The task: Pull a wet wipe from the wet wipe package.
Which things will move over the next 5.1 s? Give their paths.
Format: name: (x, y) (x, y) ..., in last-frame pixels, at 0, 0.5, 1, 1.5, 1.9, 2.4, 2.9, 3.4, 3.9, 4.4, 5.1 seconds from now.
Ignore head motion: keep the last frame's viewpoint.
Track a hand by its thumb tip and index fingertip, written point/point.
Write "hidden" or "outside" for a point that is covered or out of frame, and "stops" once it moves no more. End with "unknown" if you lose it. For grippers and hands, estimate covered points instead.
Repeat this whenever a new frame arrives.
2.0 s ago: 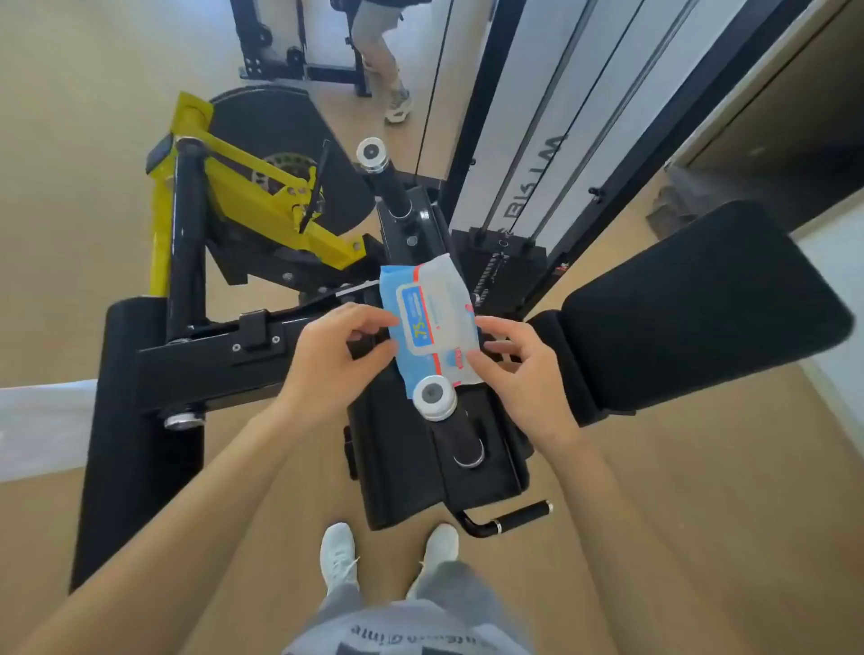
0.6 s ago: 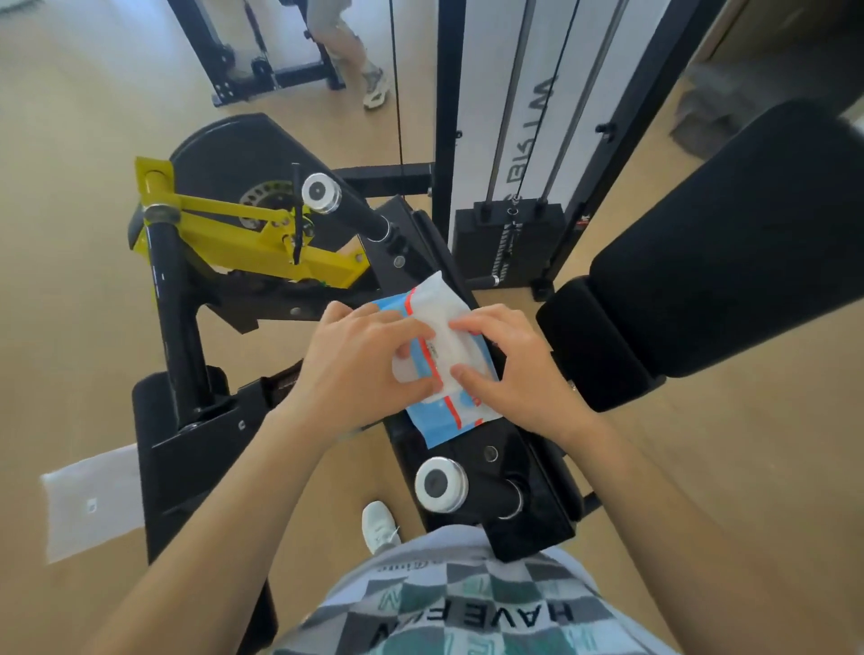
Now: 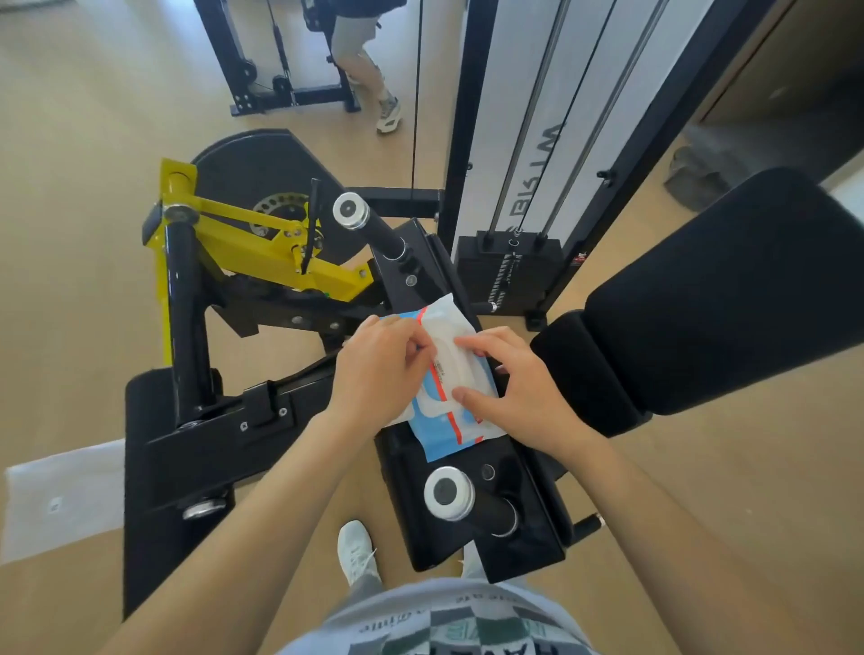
left hand: (432, 343)/(425, 349) (434, 425)/(430, 414) (435, 373)/(439, 359) (444, 369)/(447, 369) (435, 359)/(432, 368) (430, 374)/(437, 362) (436, 361)/(433, 368) (423, 339)/(428, 349) (429, 323)/(431, 329) (448, 388)/(444, 316) (450, 387)/(433, 330)
right hand: (452, 388)/(458, 340) (441, 378)/(447, 350) (442, 402)/(448, 350) (442, 404)/(449, 353) (448, 400)/(456, 357) (447, 401)/(454, 359) (443, 401)/(454, 360) (441, 402)/(454, 359) (438, 349)/(443, 331) (461, 319)/(457, 326) (480, 307)/(465, 319)

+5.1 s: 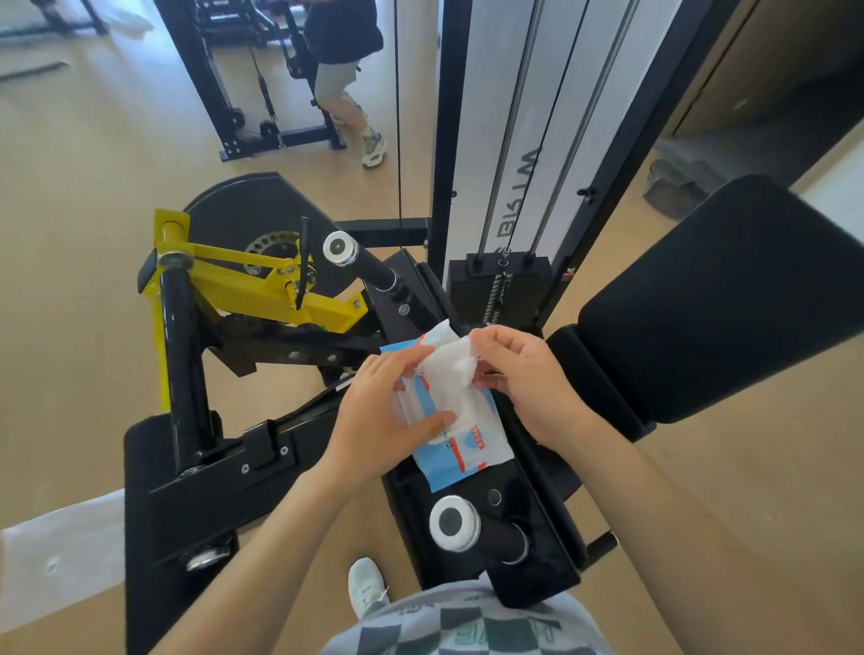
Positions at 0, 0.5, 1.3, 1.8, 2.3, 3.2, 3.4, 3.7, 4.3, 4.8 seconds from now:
white wet wipe: (450, 370) (460, 368) (524, 310) (496, 361) (475, 359) (495, 354) (494, 353) (458, 347) (428, 367) (410, 355)
left hand: (450, 412)/(429, 357) (452, 415)/(428, 359) (450, 408)/(442, 388) (439, 405)/(433, 399) (422, 360)/(427, 358) (433, 407)/(445, 387) (442, 411)/(450, 390) (463, 355)/(450, 333) (403, 332)/(413, 349) (344, 301)/(369, 313)
right hand: (472, 331)/(459, 344) (485, 331)/(478, 337) (523, 314)/(531, 297) (472, 377)/(488, 342) (450, 388)/(472, 340) (484, 354)/(483, 343) (499, 340)/(491, 332) (477, 334)/(467, 339) (462, 335)/(438, 339) (484, 321)/(473, 329)

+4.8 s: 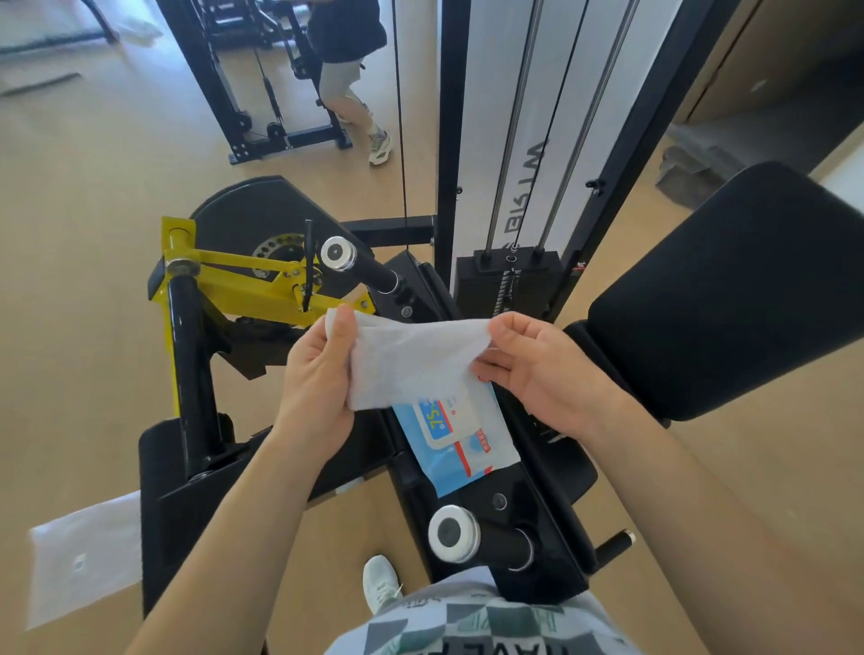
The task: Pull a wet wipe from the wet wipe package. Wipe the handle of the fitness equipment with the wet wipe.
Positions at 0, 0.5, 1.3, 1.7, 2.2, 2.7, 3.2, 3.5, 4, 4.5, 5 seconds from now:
white wet wipe: (410, 359) (418, 355) (428, 340) (405, 319) (364, 269) (376, 277) (381, 280) (365, 274) (381, 295) (315, 225) (370, 258)
left hand: (343, 307)/(368, 319) (345, 317)/(349, 333) (423, 355)/(424, 331) (396, 333)/(376, 299) (335, 273)/(330, 269) (361, 291)/(355, 275) (369, 294)/(366, 272) (351, 291)/(336, 258) (378, 292)/(359, 275) (289, 224)/(289, 218) (318, 262)/(341, 258)
right hand: (485, 324)/(475, 332) (506, 314)/(496, 320) (446, 340)/(442, 329) (415, 297)/(408, 288) (373, 244)/(374, 237) (377, 276)/(369, 246) (389, 281)/(379, 254) (373, 271)/(358, 236) (384, 283)/(383, 275) (342, 223)/(344, 205) (387, 255)/(382, 258)

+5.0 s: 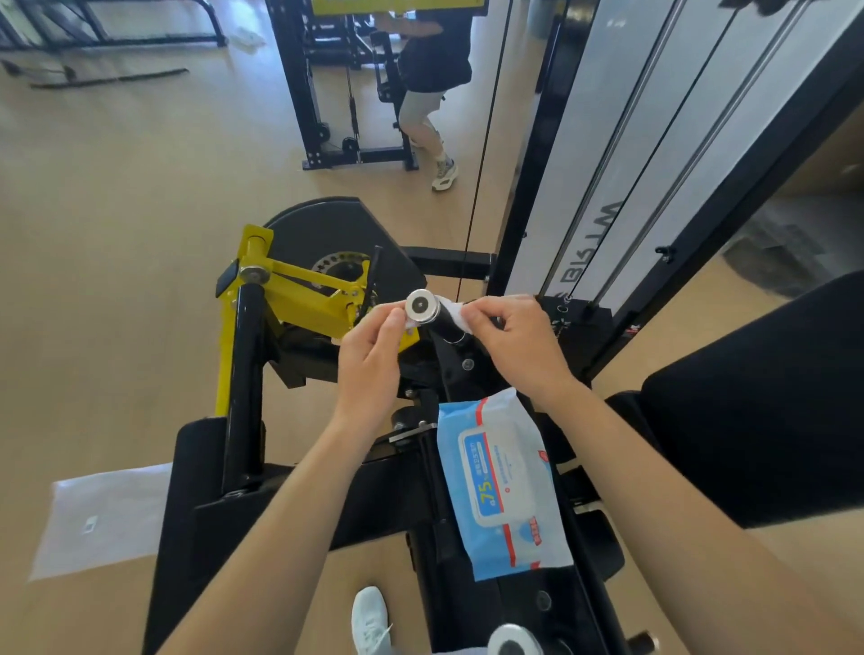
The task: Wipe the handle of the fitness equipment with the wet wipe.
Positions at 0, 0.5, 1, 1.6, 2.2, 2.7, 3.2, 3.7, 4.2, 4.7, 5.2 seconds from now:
white wet wipe: (448, 312) (456, 329) (440, 308) (455, 321) (455, 317) (422, 313) (473, 545) (512, 629) outside (532, 653) outside
left hand: (398, 309)/(421, 307) (438, 337)/(447, 322) (423, 327)/(415, 297) (446, 334)/(436, 307) (446, 336)/(445, 314) (412, 333)/(403, 293) (453, 542)/(455, 530) outside/(480, 628) outside outside/(494, 615) outside
right hand: (465, 310)/(458, 311) (462, 329)/(453, 311) (442, 316)/(434, 279) (454, 332)/(447, 306) (452, 334)/(450, 310) (437, 317)/(430, 293) (515, 538)/(507, 528) (542, 614)/(525, 617) outside/(562, 649) outside/(538, 619) outside

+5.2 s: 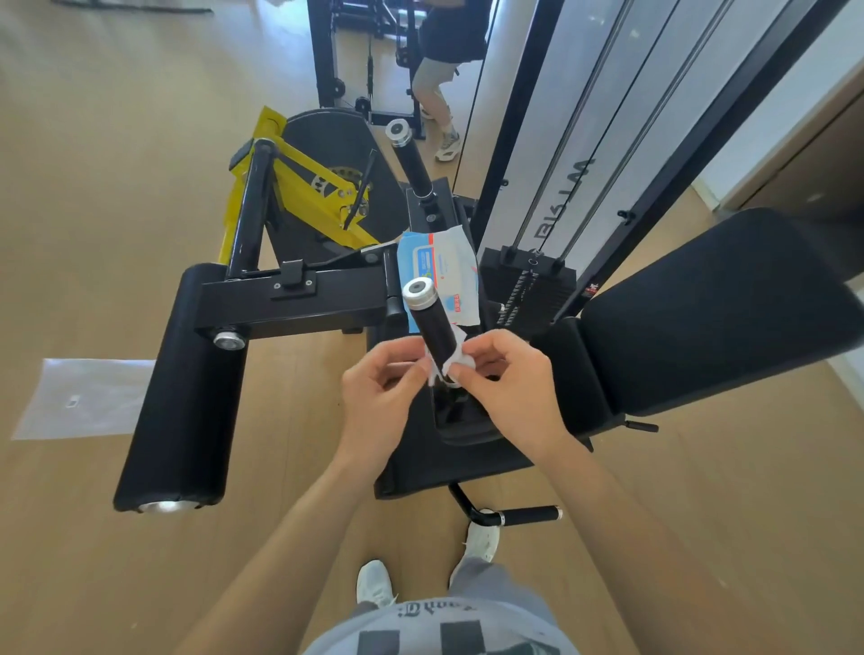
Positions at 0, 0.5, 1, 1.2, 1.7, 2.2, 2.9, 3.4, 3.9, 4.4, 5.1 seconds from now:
white wet wipe: (454, 362) (452, 368) (444, 354) (451, 366) (451, 361) (449, 360) (431, 319) (482, 325) (469, 366) (492, 370) (570, 342)
left hand: (424, 362)/(426, 345) (436, 375)/(427, 370) (428, 353)/(424, 346) (443, 365)/(433, 361) (430, 351)/(423, 344) (438, 356)/(426, 348) (417, 320)/(405, 316) (418, 329)/(405, 287) (417, 325)/(410, 290) (445, 374)/(446, 369) (565, 345)/(560, 357)
right hand: (450, 366)/(459, 349) (462, 367)/(461, 336) (449, 342)/(449, 312) (456, 356)/(456, 336) (457, 357)/(453, 326) (455, 368)/(454, 326) (441, 328)/(439, 289) (504, 322)/(501, 296) (471, 370)/(459, 336) (493, 365)/(493, 359) (583, 303)/(579, 316)

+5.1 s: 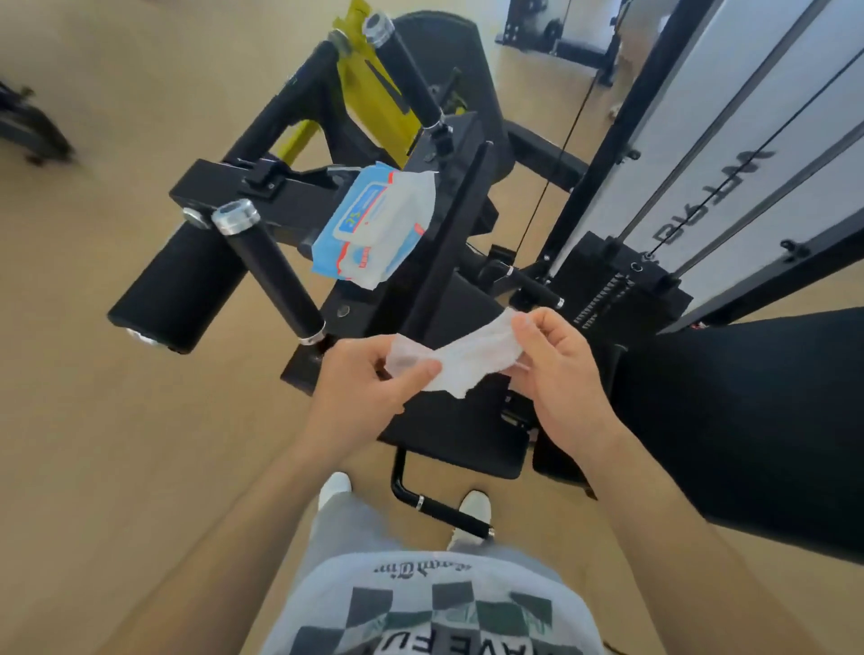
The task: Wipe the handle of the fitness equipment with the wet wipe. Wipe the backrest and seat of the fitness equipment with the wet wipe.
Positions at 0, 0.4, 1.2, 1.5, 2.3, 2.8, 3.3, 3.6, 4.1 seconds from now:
white wet wipe: (462, 358) (472, 349) (498, 342) (512, 327) (412, 315) (430, 279) (411, 317) (419, 283) (383, 386)
left hand: (437, 356)/(430, 368) (409, 334)/(428, 351) (457, 338)/(446, 347) (503, 329)/(484, 311) (352, 392)/(323, 369) (349, 391)/(326, 368) (337, 406)/(325, 371) stops
right hand: (515, 320)/(505, 334) (526, 299)/(512, 308) (566, 295)/(540, 297) (536, 307)/(511, 311) (416, 365)/(400, 329) (426, 325)/(418, 278) (413, 378)/(399, 331) (412, 348)/(406, 298) (406, 442)/(376, 401)

